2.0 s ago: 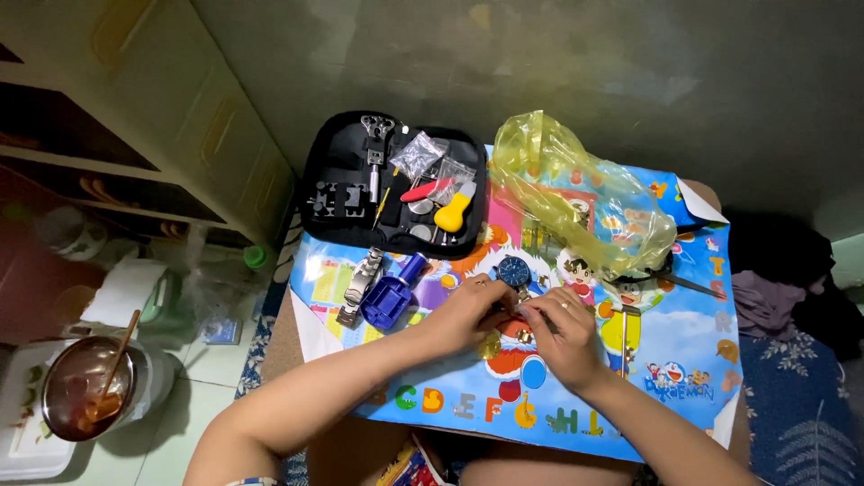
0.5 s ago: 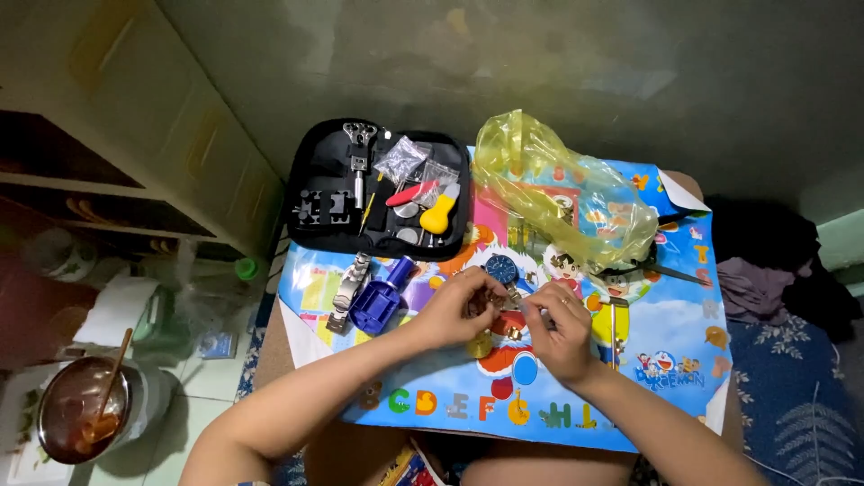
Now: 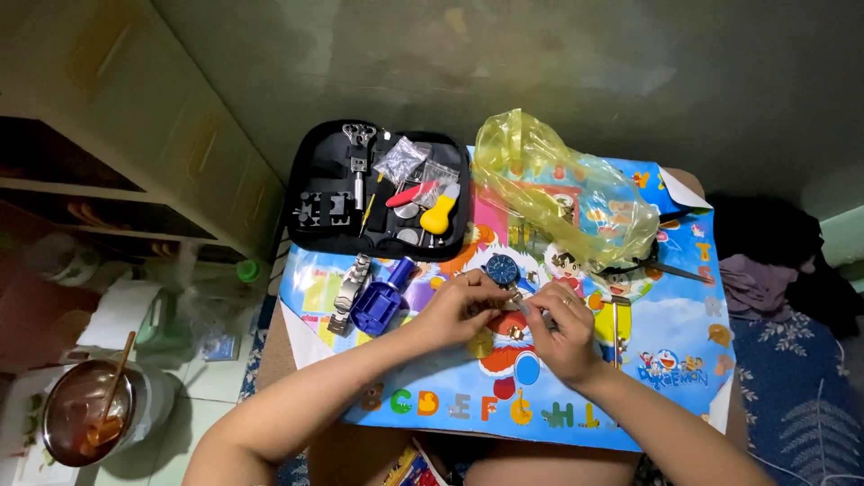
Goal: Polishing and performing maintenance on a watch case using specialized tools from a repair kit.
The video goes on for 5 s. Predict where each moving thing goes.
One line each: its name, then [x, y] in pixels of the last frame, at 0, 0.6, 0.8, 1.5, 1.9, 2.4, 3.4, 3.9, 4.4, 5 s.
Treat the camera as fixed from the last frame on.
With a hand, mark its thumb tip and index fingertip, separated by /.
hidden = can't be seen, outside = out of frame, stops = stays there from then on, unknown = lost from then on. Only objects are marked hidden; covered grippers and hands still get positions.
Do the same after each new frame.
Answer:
left hand: [496, 314]/[506, 301] [507, 319]/[509, 314] [506, 322]/[506, 316] [502, 321]/[501, 316] [501, 320]/[499, 315] [499, 320]/[497, 314] [494, 291]/[503, 292] [495, 307]/[503, 299] stops
right hand: [523, 299]/[519, 309] [522, 298]/[518, 308] [525, 300]/[522, 311] [521, 303]/[517, 310] [516, 303]/[512, 310] [507, 309]/[506, 317] [526, 296]/[518, 302] [525, 295]/[519, 302] [520, 295]/[514, 299] [516, 299]/[513, 304]

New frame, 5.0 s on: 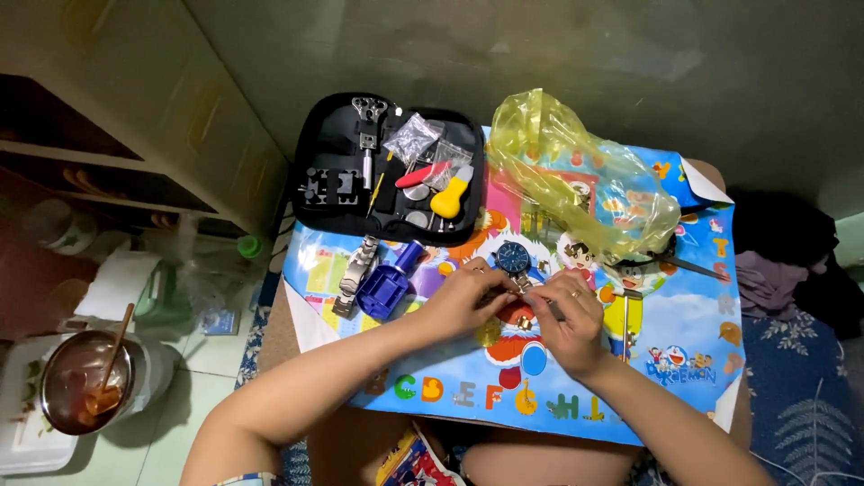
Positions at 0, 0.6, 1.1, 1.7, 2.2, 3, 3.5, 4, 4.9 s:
short metal watch band piece: [520, 293] hidden hidden [496, 290] [492, 287] [502, 295] [513, 288] [509, 287] [541, 278]
thin metal pin tool: [549, 305] hidden hidden hidden hidden hidden hidden hidden [711, 222]
left hand: [504, 301]/[509, 294] [509, 299]/[510, 301] [515, 301]/[519, 295] [485, 276]/[491, 271] [473, 257]/[479, 254] [493, 282]/[502, 281] [500, 301]/[513, 297] [488, 283]/[500, 282] [529, 345]/[540, 308]
right hand: [529, 291]/[525, 295] [514, 306]/[517, 303] [526, 295]/[523, 295] [511, 314]/[498, 307] [500, 315]/[497, 318] [519, 327]/[520, 331] [543, 323]/[534, 330] [541, 330]/[540, 340] [713, 227]/[692, 245]

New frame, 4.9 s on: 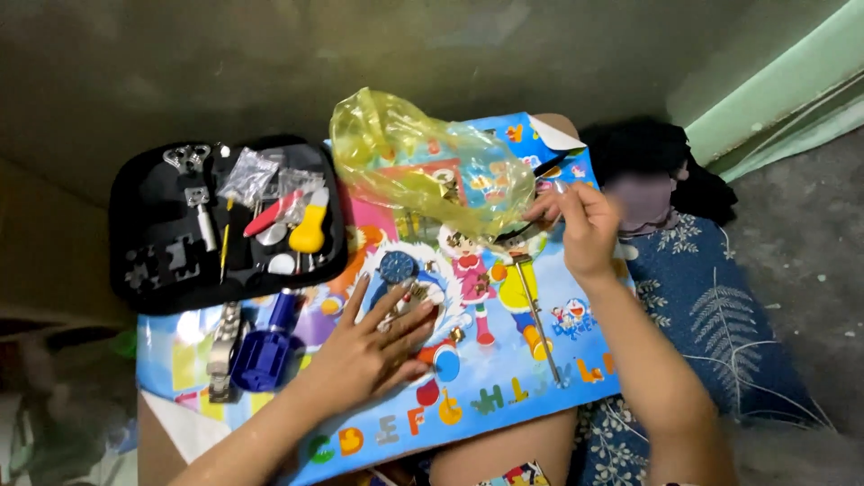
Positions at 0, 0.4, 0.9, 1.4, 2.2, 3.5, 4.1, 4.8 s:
black watch repair tool case: [227, 223] [227, 223] [227, 223] [227, 223] [227, 223] [178, 176] [234, 222] [234, 222]
yellow plastic bag: [429, 165] [429, 165] [429, 165] [429, 165] [429, 165] [429, 165] [450, 149] [441, 135]
short metal watch band piece: [393, 317] [390, 322] [386, 328] [395, 311] [408, 285] stops
thin metal pin tool: [558, 188] [585, 257] [558, 285] [551, 301] hidden hidden [561, 284] [561, 284]
left hand: [425, 370]/[429, 325] [429, 346]/[435, 308] [421, 341]/[435, 317] [421, 344]/[430, 320] [203, 283]/[196, 283] [71, 173]/[101, 182] [7, 161]/[14, 165] [196, 145]/[179, 135]
right hand: [560, 192]/[549, 215] [584, 244]/[586, 264] [547, 264]/[547, 263] [552, 276]/[545, 270] [406, 289]/[395, 278] [315, 213]/[308, 215] [454, 166]/[440, 146] [471, 183]/[443, 150]

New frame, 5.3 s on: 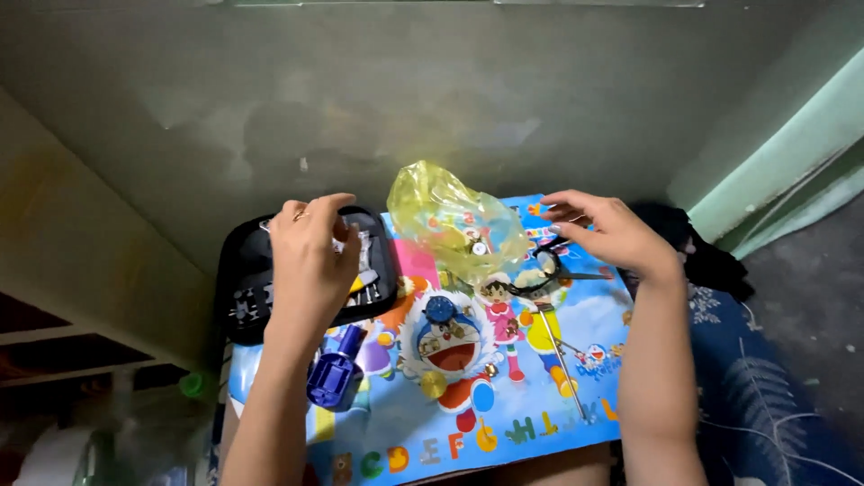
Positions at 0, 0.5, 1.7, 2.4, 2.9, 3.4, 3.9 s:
black wristwatch: [548, 262] [557, 269] [553, 254] [515, 261] stops
left hand: [350, 232]/[356, 199] [440, 296]/[464, 294] [377, 261]/[410, 229] [424, 369]/[414, 354] [413, 350]/[414, 350] stops
right hand: [557, 229]/[539, 203] [549, 255]/[546, 252] [542, 236]/[531, 210] [462, 362]/[459, 363] [440, 348]/[432, 345] [437, 345]/[430, 344] [444, 354]/[438, 341]

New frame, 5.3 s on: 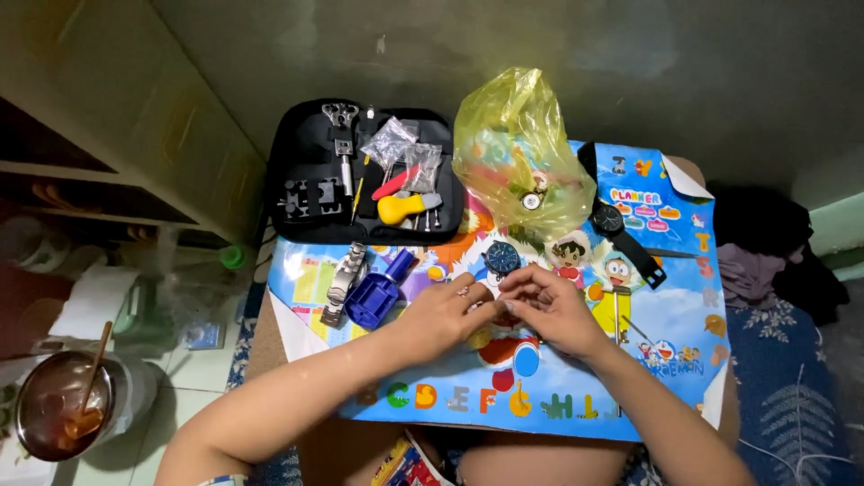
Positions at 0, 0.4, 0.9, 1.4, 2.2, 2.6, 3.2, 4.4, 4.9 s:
short metal watch band piece: [497, 302] [492, 300] [496, 304] [497, 303] [496, 312] [495, 302] [496, 302] [512, 292] [496, 303]
thin metal pin tool: [635, 328] hidden hidden hidden [630, 325] [522, 300] [521, 305] [534, 298] [526, 339]
left hand: [490, 316]/[497, 306] [490, 303]/[489, 298] [490, 311]/[492, 309] [494, 309]/[493, 297] [486, 314]/[494, 308] [486, 310]/[489, 302] [489, 314]/[489, 310] [501, 305]/[505, 291] [487, 295]/[497, 294]
right hand: [509, 306]/[503, 283] [539, 288]/[531, 275] [577, 291]/[568, 288] [584, 285]/[575, 279] [642, 328]/[633, 319] [510, 302]/[508, 297] [507, 303]/[508, 300] [527, 289]/[521, 290] [506, 329]/[513, 316]

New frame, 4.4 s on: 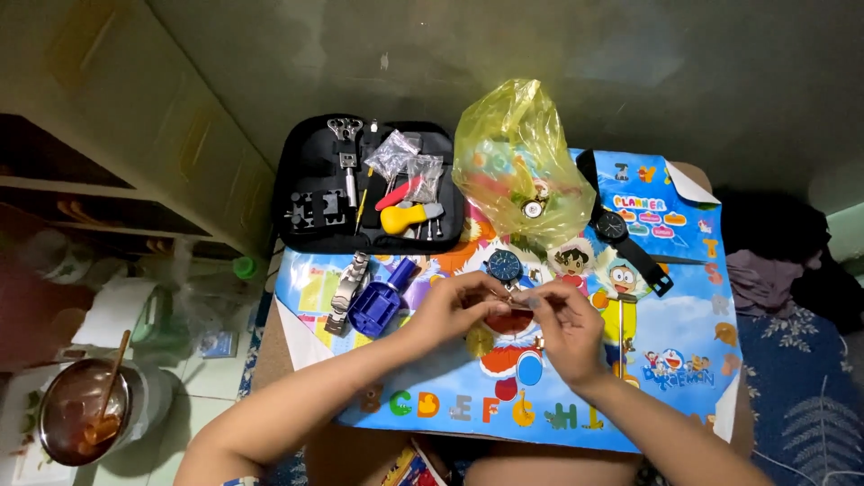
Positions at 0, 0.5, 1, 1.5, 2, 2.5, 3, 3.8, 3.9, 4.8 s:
blue link remover tool: [378, 304] [378, 304] [378, 304] [378, 304] [378, 304] [378, 304] [378, 304] [379, 287] [376, 284] [402, 321]
short metal watch band piece: [514, 298] [500, 310] [507, 317] [511, 320] [511, 316] [507, 322] [505, 310] hidden hidden hidden
thin metal pin tool: [539, 304] [528, 339] [529, 331] [537, 330] [535, 329] [529, 330] hidden hidden hidden hidden
left hand: [505, 311]/[508, 297] [491, 301]/[501, 300] [491, 315]/[508, 313] [499, 323]/[507, 318] [498, 314]/[505, 320] [500, 312]/[504, 332] [494, 317]/[502, 301] [378, 348]/[373, 322] [376, 337]/[372, 315] [425, 379]/[424, 354]
right hand: [530, 295]/[524, 296] [509, 335]/[516, 323] [516, 328]/[519, 317] [520, 331]/[521, 315] [515, 333]/[518, 303] [518, 332]/[517, 317] [515, 315]/[508, 304] [508, 309]/[503, 298] [510, 310]/[505, 300] [463, 424]/[464, 419]

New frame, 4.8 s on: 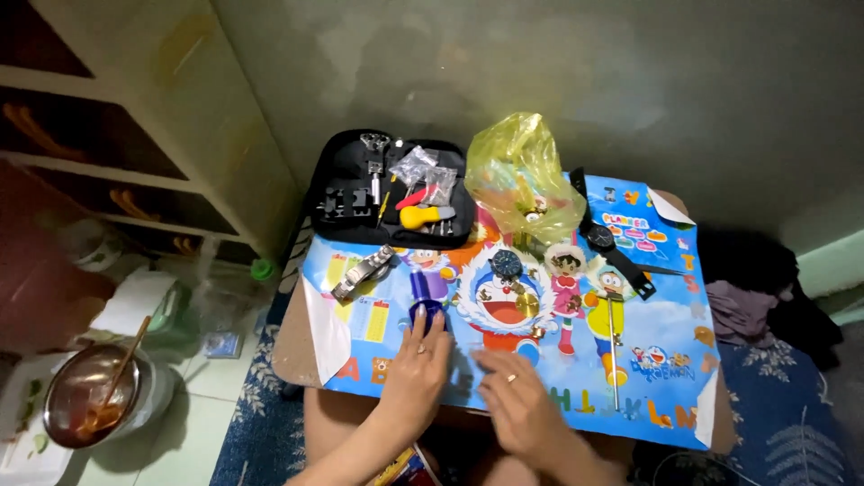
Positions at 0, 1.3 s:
blue link remover tool: [425, 308] [497, 348]
left hand: [445, 359]/[446, 334] [497, 330]/[499, 323]
right hand: [480, 392]/[481, 389] [573, 362]/[568, 347]

